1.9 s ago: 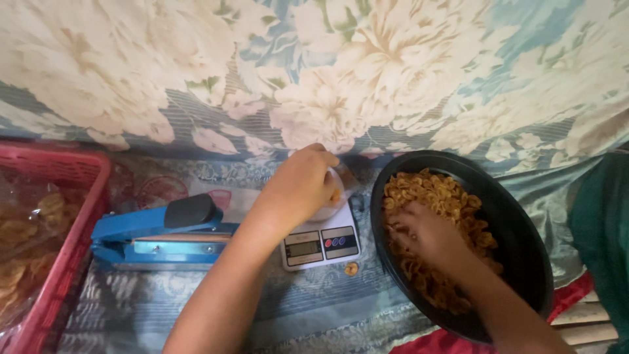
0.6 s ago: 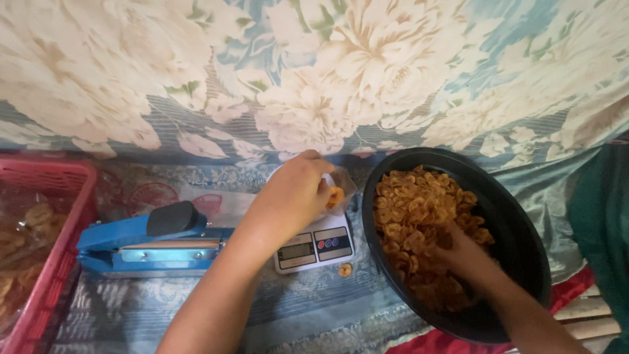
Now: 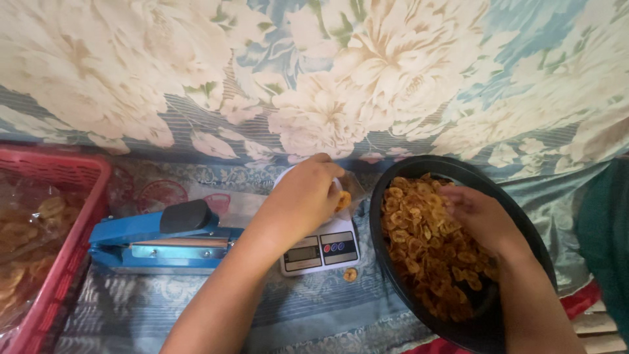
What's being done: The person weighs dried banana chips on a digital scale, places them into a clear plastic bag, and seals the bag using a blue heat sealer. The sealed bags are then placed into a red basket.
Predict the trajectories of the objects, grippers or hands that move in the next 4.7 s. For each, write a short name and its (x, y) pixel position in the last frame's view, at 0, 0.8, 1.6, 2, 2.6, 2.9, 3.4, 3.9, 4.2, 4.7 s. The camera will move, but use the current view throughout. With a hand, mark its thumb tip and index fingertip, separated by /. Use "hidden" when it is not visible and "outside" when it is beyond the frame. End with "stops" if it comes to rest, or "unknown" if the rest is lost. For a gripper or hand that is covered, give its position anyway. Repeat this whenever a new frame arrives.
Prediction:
clear plastic bag of banana chips: (343, 197) (352, 201) (329, 185) (327, 177) (315, 198) (321, 196) (336, 196) (310, 183) (317, 189) (333, 204)
banana chip: hidden hidden hidden hidden hidden hidden hidden (461, 242) (446, 234) (348, 189)
left hand: (334, 188)/(341, 179) (345, 204)/(346, 192) (313, 178)/(329, 171) (317, 174)/(322, 170) (311, 178)/(307, 176) (312, 183)/(312, 179) (324, 192)/(330, 185) (333, 219)/(331, 204) (323, 180)/(328, 172) (328, 179)/(343, 172)
right hand: (448, 209)/(442, 191) (390, 180)/(383, 169) (355, 184)/(346, 175) (358, 180)/(350, 166) (366, 232)/(353, 221) (449, 223)/(451, 215) (441, 274)/(452, 243) (474, 227)/(463, 231) (458, 229)/(449, 215) (362, 187)/(351, 173)

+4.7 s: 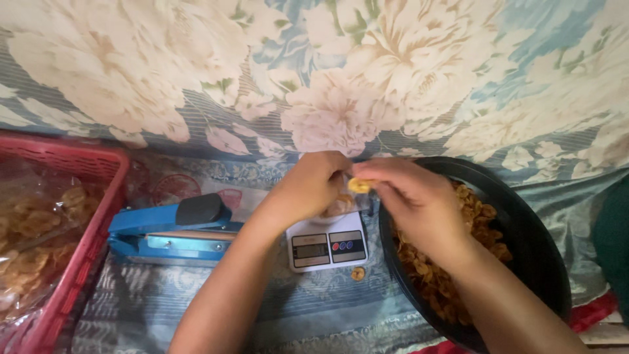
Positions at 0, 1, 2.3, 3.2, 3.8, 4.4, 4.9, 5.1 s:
clear plastic bag of banana chips: (343, 201) (351, 194) (342, 194) (324, 171) (342, 197) (337, 198) (335, 205) (335, 207)
left hand: (339, 176)/(355, 169) (344, 183)/(355, 182) (324, 187)/(339, 176) (334, 204)/(341, 199) (320, 191)/(328, 184) (322, 187)/(326, 176) (325, 207)/(327, 183) (322, 206)/(330, 179)
right hand: (373, 184)/(363, 169) (371, 212)/(377, 211) (445, 220)/(440, 204) (466, 253)/(466, 232) (448, 216)/(455, 200) (471, 201)/(471, 204) (352, 221)/(351, 212) (379, 231)/(373, 219)

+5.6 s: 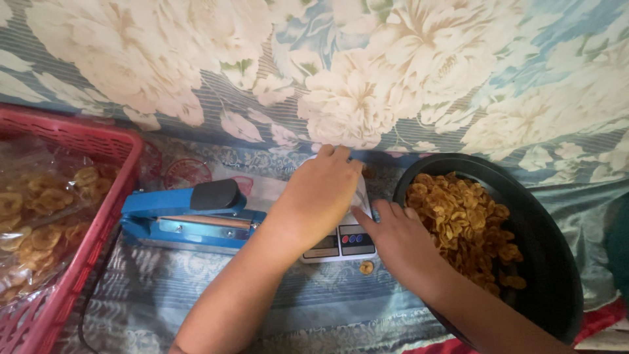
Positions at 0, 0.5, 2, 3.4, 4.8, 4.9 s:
clear plastic bag of banana chips: (359, 199) (358, 196) (371, 197) (324, 129) hidden hidden
left hand: (341, 190)/(354, 172) (351, 194)/(355, 182) (364, 187)/(356, 178) (309, 203)/(303, 184) (196, 244)/(171, 231) (197, 243)/(172, 230)
right hand: (385, 237)/(357, 206) (371, 214)/(365, 208) (405, 189)/(412, 179) (331, 114)/(322, 108) (236, 196)/(204, 165) (218, 217)/(186, 190)

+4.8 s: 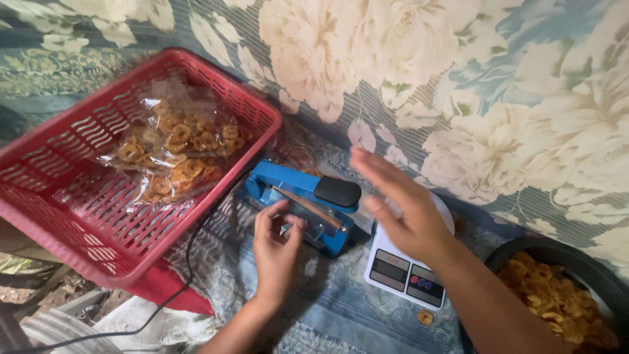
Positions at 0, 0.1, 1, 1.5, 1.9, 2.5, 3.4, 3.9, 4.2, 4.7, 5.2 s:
clear plastic bag of banana chips: hidden hidden (315, 185) (318, 185) (319, 186) (309, 212) (316, 184) (318, 184) (317, 184) (316, 184) (319, 211)
left hand: (302, 223)/(288, 203) (303, 222)/(289, 202) (287, 221)/(271, 209) (299, 232)/(292, 216) (303, 227)/(302, 220) (310, 219)/(310, 213) (308, 219)/(304, 213) (311, 220)/(305, 216) (308, 222)/(305, 218) (307, 221)/(304, 216) (316, 216)/(313, 210)
right hand: (372, 201)/(359, 164) (346, 212)/(333, 177) (346, 234)/(337, 206) (349, 235)/(337, 207) (348, 238)/(337, 207) (349, 217)/(333, 188) (344, 232)/(335, 204) (340, 236)/(336, 206) (341, 235)/(335, 206) (346, 234)/(335, 208) (348, 207)/(335, 182)

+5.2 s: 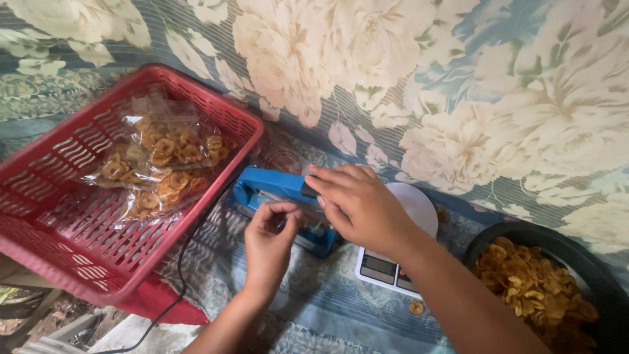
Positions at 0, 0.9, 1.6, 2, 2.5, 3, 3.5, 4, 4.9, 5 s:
clear plastic bag of banana chips: (299, 209) (302, 186) (300, 187) (301, 187) (305, 187) (303, 186) (374, 209) (456, 236) stops
left hand: (297, 214)/(293, 209) (299, 216)/(290, 213) (279, 217)/(268, 209) (282, 222)/(286, 222) (298, 217)/(306, 220) (301, 214)/(309, 223) (338, 203)/(336, 221) (463, 187)/(460, 173) (454, 226)/(468, 223) (454, 226)/(468, 223)
right hand: (324, 203)/(310, 180) (327, 223)/(313, 197) (326, 228)/(312, 201) (327, 226)/(316, 202) (330, 224)/(318, 200) (331, 225)/(319, 199) (384, 231)/(393, 173) (455, 240)/(446, 218) (459, 235)/(442, 220) (459, 234)/(442, 220)

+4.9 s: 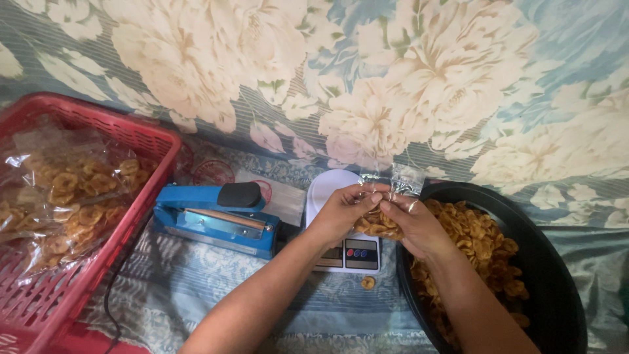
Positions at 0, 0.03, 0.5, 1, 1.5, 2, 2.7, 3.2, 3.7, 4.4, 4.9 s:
clear plastic bag of banana chips: (383, 209) (383, 210) (325, 184) (108, 183) stops
empty clear plastic bag: hidden hidden hidden hidden hidden hidden (424, 200) (429, 181) (423, 209) (429, 187) (426, 207)
left hand: (377, 196)/(389, 191) (377, 196)/(389, 191) (294, 174)/(305, 171) unknown
right hand: (384, 203)/(370, 194) (384, 203)/(370, 194) (402, 199)/(387, 186) (313, 231)/(307, 212) (312, 206)/(309, 205) (289, 217)/(284, 194) (451, 182)/(441, 176) (461, 197)/(451, 190) (454, 193)/(473, 166) (451, 188)/(447, 181) (474, 224)/(472, 218)

